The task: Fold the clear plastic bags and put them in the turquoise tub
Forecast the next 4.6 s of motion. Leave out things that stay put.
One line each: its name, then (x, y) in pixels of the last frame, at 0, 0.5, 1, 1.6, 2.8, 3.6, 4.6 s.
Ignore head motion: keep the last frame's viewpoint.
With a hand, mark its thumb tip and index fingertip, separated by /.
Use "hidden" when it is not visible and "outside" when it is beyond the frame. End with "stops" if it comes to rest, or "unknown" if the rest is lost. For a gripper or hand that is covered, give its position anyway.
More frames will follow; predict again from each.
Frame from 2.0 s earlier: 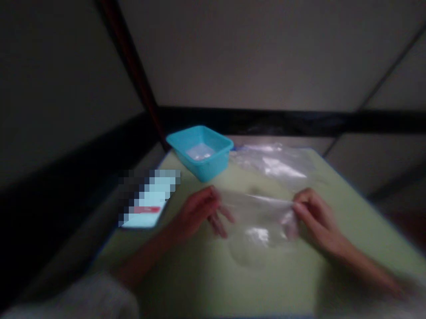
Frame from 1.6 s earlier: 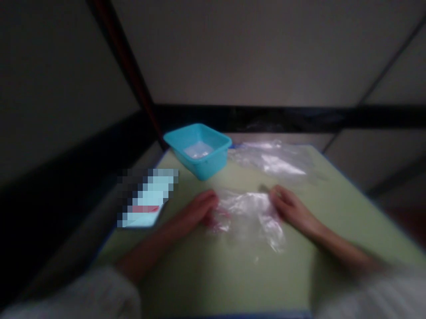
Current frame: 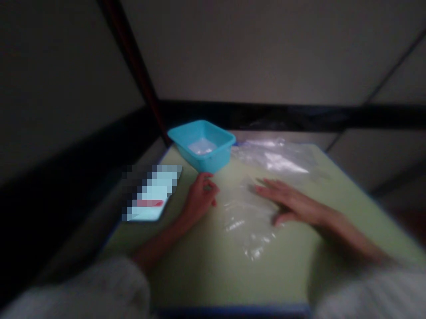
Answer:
left hand: (217, 189)/(214, 179) (217, 189)/(216, 182) (224, 199)/(230, 189) (225, 200)/(231, 191) (226, 197)/(229, 195) (229, 209)/(232, 188) (236, 204)/(244, 204)
right hand: (273, 223)/(257, 191) (269, 240)/(260, 197) (259, 215)/(253, 185) (260, 215)/(254, 183) (255, 212)/(252, 183) (253, 210)/(250, 182) (269, 219)/(252, 209)

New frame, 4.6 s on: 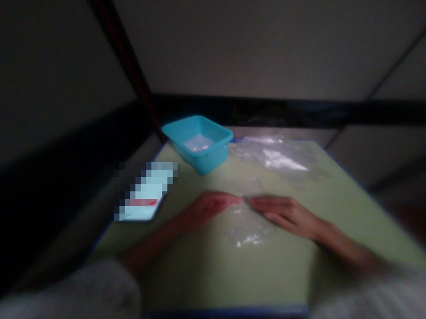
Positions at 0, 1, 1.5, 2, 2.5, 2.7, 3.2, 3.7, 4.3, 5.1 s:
left hand: (233, 203)/(242, 202) (233, 205)/(240, 206) (233, 206)/(240, 206) (233, 206)/(240, 206) (233, 205)/(240, 206) (234, 205)/(241, 206) (234, 205)/(241, 206) (235, 206)/(241, 206) (230, 206)/(236, 210) (227, 198)/(228, 197)
right hand: (267, 218)/(250, 208) (278, 230)/(284, 237) (279, 243)/(288, 250) (278, 239)/(284, 247) (281, 234)/(281, 238) (278, 241)/(278, 242) (281, 238)/(284, 244) (281, 223)/(268, 221) (279, 214)/(279, 219) (268, 209)/(268, 193)

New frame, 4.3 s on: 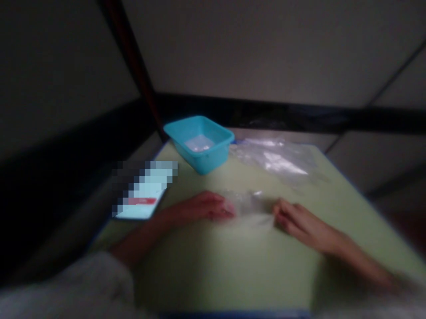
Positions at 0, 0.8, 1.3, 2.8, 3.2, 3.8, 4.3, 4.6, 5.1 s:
left hand: (229, 208)/(234, 212) (226, 200)/(227, 198) (225, 201)/(221, 201) (225, 199)/(227, 202) (224, 198)/(226, 202) (224, 196)/(227, 200) (247, 230)/(254, 217) (248, 245)/(255, 206) (228, 222)/(238, 195)
right hand: (278, 218)/(277, 223) (266, 211)/(267, 196) (269, 208)/(272, 196) (273, 205)/(272, 196) (273, 204)/(272, 197) (273, 203)/(268, 197) (254, 232)/(253, 194) (254, 233)/(253, 194) unknown

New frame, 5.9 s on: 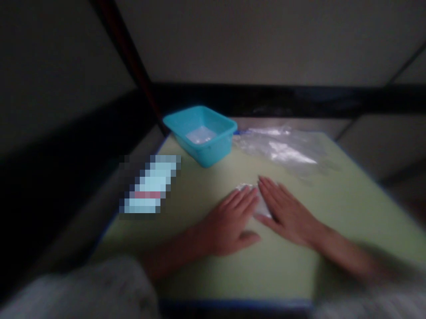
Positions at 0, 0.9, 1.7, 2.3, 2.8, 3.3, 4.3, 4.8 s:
left hand: (260, 240)/(261, 201) (256, 237)/(257, 199) (232, 208)/(243, 183) (243, 215)/(260, 197) (258, 256)/(272, 217) (260, 260)/(272, 217) (260, 261)/(274, 224) (247, 225)/(256, 198)
right hand: (257, 218)/(257, 184) (271, 211)/(267, 181) (287, 185)/(284, 185) (281, 211)/(288, 211) (278, 215)/(284, 215) stops

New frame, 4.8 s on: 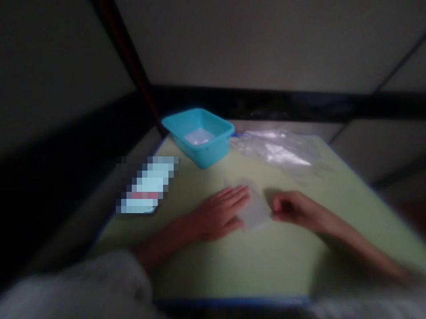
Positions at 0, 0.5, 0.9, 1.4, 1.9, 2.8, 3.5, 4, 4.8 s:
clear plastic bag: (249, 205) (249, 205) (249, 205) (249, 205) (249, 205) (250, 206) (248, 207) (251, 201) (252, 195)
left hand: (244, 226)/(252, 199) (238, 214)/(245, 190) (244, 224)/(254, 195) (261, 266)/(271, 224) (246, 230)/(256, 204) (231, 197)/(239, 183) (236, 219)/(242, 218) (243, 227)/(241, 221) (238, 202)/(232, 214)
right hand: (272, 217)/(280, 217) (272, 217)/(280, 217) (273, 214)/(281, 217) (270, 219)/(273, 226) (271, 223)/(276, 231) (278, 223)/(277, 229) (272, 229)/(265, 228) (274, 219)/(266, 218) (267, 199)/(272, 206)

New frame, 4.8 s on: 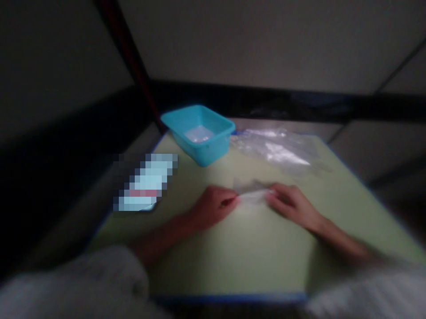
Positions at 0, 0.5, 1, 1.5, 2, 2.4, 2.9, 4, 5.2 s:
left hand: (237, 200)/(231, 212) (236, 200)/(235, 182) (237, 198)/(234, 180) (237, 196)/(234, 179) (236, 196)/(237, 185) (252, 219)/(252, 190) (256, 226)/(249, 192) (255, 233)/(254, 195) (249, 233)/(252, 195)
right hand: (266, 198)/(271, 205) (262, 192)/(264, 183) (264, 187)/(263, 182) (239, 222)/(241, 189) (241, 219)/(243, 186) (243, 219)/(244, 187) (242, 218)/(244, 187) (249, 224)/(248, 185) (254, 222)/(252, 187)

